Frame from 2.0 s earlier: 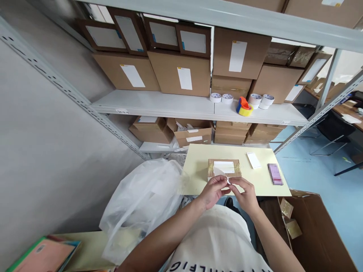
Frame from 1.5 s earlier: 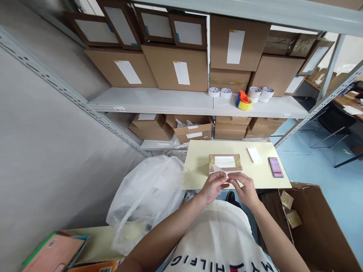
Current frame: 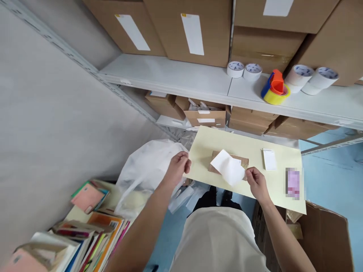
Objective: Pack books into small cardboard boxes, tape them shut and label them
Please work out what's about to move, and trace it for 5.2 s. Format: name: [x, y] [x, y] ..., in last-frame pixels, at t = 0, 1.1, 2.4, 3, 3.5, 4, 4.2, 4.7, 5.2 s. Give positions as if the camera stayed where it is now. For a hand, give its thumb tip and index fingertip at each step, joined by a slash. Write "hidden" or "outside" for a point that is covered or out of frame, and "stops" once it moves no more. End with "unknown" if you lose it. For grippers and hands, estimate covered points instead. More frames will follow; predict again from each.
small taped cardboard box: [229, 165] [229, 165] [229, 165] [229, 165] [229, 165] [229, 165] [229, 165] [231, 166] [295, 207]
white adhesive label: [233, 172] [214, 164] [230, 172] [228, 164] [228, 164] [228, 164] [228, 164] [233, 166] [300, 210]
right hand: [246, 170]/[245, 177] [227, 158]/[226, 164] [240, 172]/[239, 175] [235, 168]/[234, 166] [236, 170]/[241, 160] [226, 183]/[231, 169] [226, 176]/[231, 164] [243, 176]/[248, 166] [314, 228]/[318, 220]

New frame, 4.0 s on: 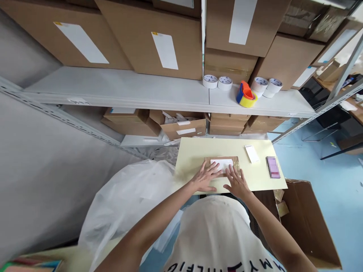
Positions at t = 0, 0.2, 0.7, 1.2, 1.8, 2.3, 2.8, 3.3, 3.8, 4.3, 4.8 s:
small taped cardboard box: [222, 166] [222, 166] [225, 167] [281, 183] [328, 221] [312, 202] hidden hidden hidden hidden hidden
white adhesive label: [222, 165] [222, 165] [226, 166] [286, 183] [331, 221] [312, 200] hidden hidden hidden hidden hidden
left hand: [215, 188]/[221, 170] [215, 176]/[216, 164] [215, 171]/[211, 163] [270, 174]/[262, 165] [310, 209]/[308, 196] [281, 191]/[277, 179] [220, 209]/[214, 199] outside/[145, 264] outside outside outside
right hand: [225, 184]/[225, 170] [222, 177]/[224, 165] [237, 173]/[238, 162] [297, 193]/[297, 186] [325, 237]/[327, 236] [302, 202]/[299, 194] [236, 199]/[230, 184] [179, 245]/[168, 241] outside outside outside

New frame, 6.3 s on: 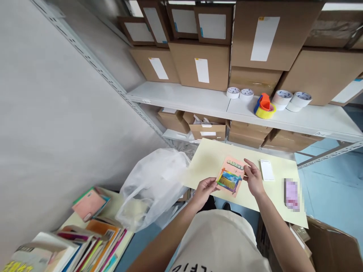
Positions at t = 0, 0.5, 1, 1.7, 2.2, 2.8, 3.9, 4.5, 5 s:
small pink book with landscape cover: [231, 176] [219, 172] [214, 160] [214, 165] [212, 163] [219, 165] [207, 167] [205, 156] [206, 155]
left hand: [219, 183]/[219, 181] [208, 174]/[212, 175] [203, 166]/[205, 167] [202, 175]/[206, 174] [201, 169]/[207, 172] [210, 166]/[212, 169] [202, 171]/[202, 169] [201, 163]/[200, 158] [200, 162]/[200, 156]
right hand: [244, 166]/[242, 160] [226, 163]/[226, 160] [221, 151]/[223, 150] [223, 153]/[225, 152] [219, 155]/[221, 157] [226, 154]/[227, 151] [210, 170]/[212, 169] [208, 163]/[209, 161] [208, 163]/[207, 161]

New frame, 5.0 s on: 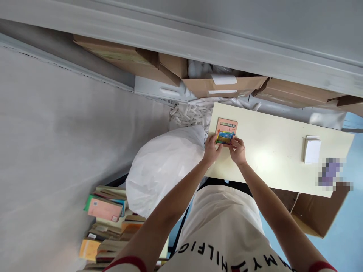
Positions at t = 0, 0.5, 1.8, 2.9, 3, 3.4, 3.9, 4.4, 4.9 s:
orange and blue tape dispenser with yellow roll: hidden hidden outside [286, 158] [282, 155] [283, 158] [292, 161] stops
left hand: [220, 144]/[218, 135] [220, 144]/[218, 135] outside [295, 171]/[288, 162] unknown
right hand: [231, 144]/[228, 140] [230, 147]/[229, 138] outside [289, 173]/[294, 160] [288, 172]/[293, 160] [292, 175]/[297, 163] [289, 179]/[289, 168] [209, 202]/[206, 198] [176, 183]/[181, 169]

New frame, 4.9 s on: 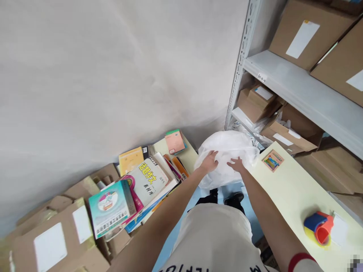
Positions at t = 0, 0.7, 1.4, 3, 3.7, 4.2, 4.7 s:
translucent white foam wrapping sheet: hidden [233, 161] [237, 166] [273, 185] [265, 185] [267, 181] [267, 181]
left hand: [215, 162]/[218, 152] [223, 164]/[228, 155] [229, 161]/[230, 155] [262, 191]/[269, 183] [260, 190]/[256, 174] [271, 163]/[268, 157] [272, 155]/[272, 155]
right hand: [224, 162]/[229, 158] [242, 158]/[242, 151] [250, 151]/[242, 148] [306, 213]/[308, 212] [277, 209]/[286, 199] [279, 175]/[281, 172] [279, 164]/[280, 162]

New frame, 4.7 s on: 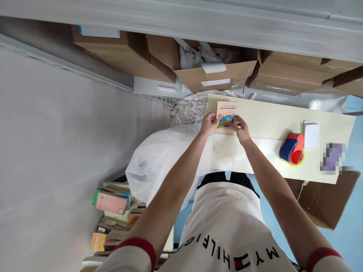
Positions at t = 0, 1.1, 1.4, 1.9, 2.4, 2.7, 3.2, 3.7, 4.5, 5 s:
small pink book with landscape cover: [226, 115] [257, 154] [258, 153] [258, 153] [256, 155] [274, 159] [258, 156] [257, 155] [251, 155] [265, 152]
translucent white foam wrapping sheet: [227, 153] [227, 153] [231, 152] [229, 152] [228, 153] [246, 153] [237, 150] [238, 149] [241, 154] [259, 153]
left hand: [218, 120]/[219, 118] [252, 160]/[252, 150] [255, 165]/[255, 155] [253, 166]/[255, 155] [254, 167]/[255, 156] [270, 164]/[269, 157] [239, 149]/[240, 147] [254, 158]/[249, 150] [247, 155]/[246, 156] [260, 154]/[257, 151]
right hand: [231, 125]/[233, 118] [266, 160]/[263, 157] [265, 165]/[272, 155] [264, 161]/[268, 155] [263, 162]/[266, 158] [271, 168]/[271, 162] [264, 158]/[253, 153] [261, 165]/[264, 157] [249, 165]/[252, 155] [267, 161]/[271, 155]

